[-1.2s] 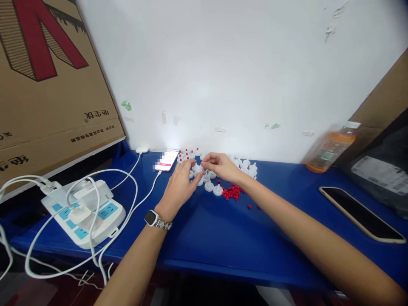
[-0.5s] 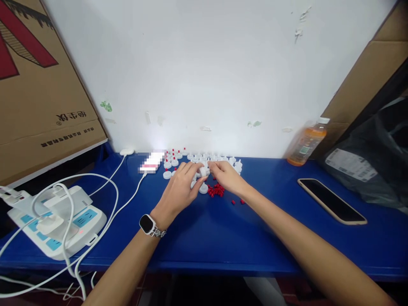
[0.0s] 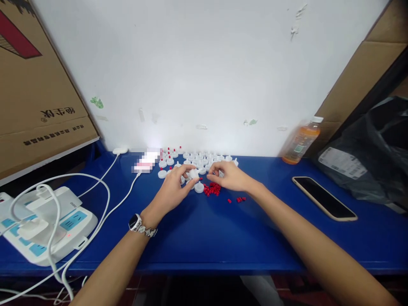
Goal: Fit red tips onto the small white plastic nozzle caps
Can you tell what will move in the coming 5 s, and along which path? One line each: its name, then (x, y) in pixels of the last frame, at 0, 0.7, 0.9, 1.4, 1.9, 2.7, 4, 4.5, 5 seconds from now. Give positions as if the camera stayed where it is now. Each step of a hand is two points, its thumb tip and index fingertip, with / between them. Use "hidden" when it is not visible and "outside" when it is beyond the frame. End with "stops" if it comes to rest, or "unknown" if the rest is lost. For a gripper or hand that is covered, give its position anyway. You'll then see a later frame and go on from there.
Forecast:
white plastic nozzle cap: hidden (206, 171) (204, 171) (170, 175) (186, 167) (196, 175) (199, 178) stops
left hand: (200, 179)/(197, 169) (196, 177)/(193, 172) (181, 175)/(180, 175) (160, 187)/(157, 187) (192, 170)/(192, 167) (203, 179)/(200, 171) (205, 183)/(203, 175) stops
right hand: (208, 177)/(210, 178) (207, 170)/(204, 171) (203, 168)/(202, 167) (169, 172)/(170, 171) (189, 162)/(193, 168) (222, 167)/(224, 173) (211, 173)/(213, 177) (227, 190)/(225, 192) (231, 191)/(228, 187)

